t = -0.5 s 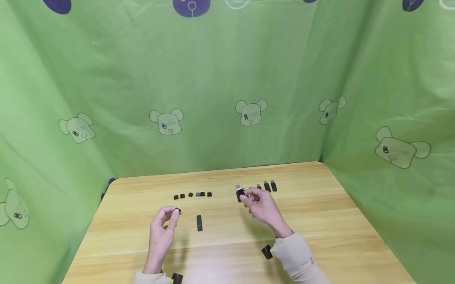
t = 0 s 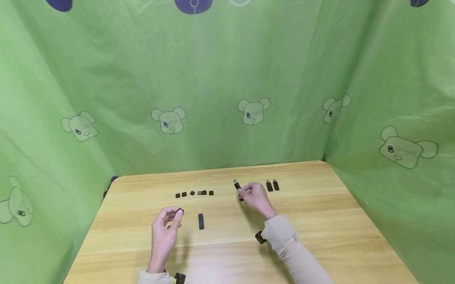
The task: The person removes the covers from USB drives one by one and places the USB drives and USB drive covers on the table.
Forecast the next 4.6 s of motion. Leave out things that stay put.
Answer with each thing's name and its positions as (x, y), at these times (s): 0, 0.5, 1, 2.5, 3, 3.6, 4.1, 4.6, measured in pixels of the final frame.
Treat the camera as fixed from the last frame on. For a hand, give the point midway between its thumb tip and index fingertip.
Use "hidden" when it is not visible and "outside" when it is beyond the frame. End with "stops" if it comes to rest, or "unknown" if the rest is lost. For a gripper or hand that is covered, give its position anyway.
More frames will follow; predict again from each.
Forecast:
black USB drive with silver plug: (237, 186) (236, 190) (234, 197) stops
small black USB cover: (181, 211) (182, 209) (184, 211) (206, 196) (217, 189) stops
left hand: (193, 209) (195, 207) (200, 210) (219, 196) (230, 189) (232, 191) (230, 193) (228, 193)
right hand: (250, 192) (248, 197) (246, 202) (255, 192) (257, 194) (264, 199) (267, 201) (270, 202)

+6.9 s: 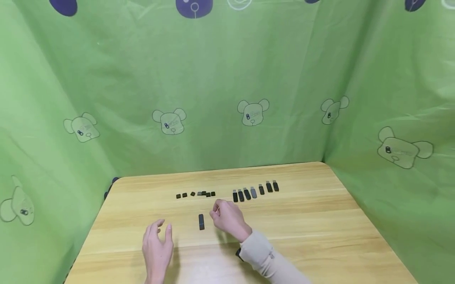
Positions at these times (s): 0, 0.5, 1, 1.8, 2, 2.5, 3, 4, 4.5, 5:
black USB drive with blue plug: (201, 224) (201, 225) (202, 219) (210, 193) (211, 192) (216, 193) (215, 201) (212, 215) (212, 223) (225, 221)
small black USB cover: (201, 216) (201, 216) (200, 216) (207, 188) (208, 186) (215, 188) (216, 195) (203, 213) (207, 215) (159, 199)
left hand: (179, 221) (174, 223) (176, 225) (188, 217) (192, 214) (207, 212) (224, 211) (219, 213) (220, 214) (175, 200)
right hand: (224, 213) (213, 218) (215, 219) (221, 195) (223, 194) (225, 199) (223, 205) (227, 215) (225, 230) (239, 228)

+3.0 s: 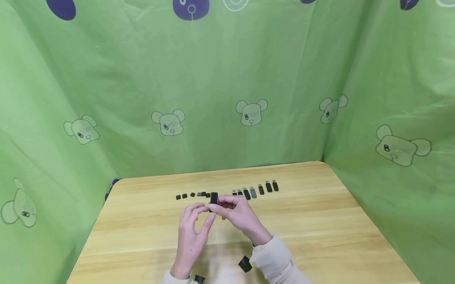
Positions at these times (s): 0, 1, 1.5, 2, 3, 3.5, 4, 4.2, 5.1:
black USB drive with blue plug: (214, 200) (211, 214) (210, 222) (224, 220) (229, 189) (229, 195) stops
small black USB cover: (215, 195) (202, 213) (206, 215) (158, 199) (179, 208) (182, 209) (189, 211) (191, 211) (210, 200)
left hand: (222, 211) (218, 213) (219, 214) (174, 200) (193, 208) (196, 209) (203, 211) (205, 211) (223, 201)
right hand: (222, 205) (225, 215) (224, 230) (237, 228) (242, 195) (239, 201) (239, 204) (240, 204) (248, 195)

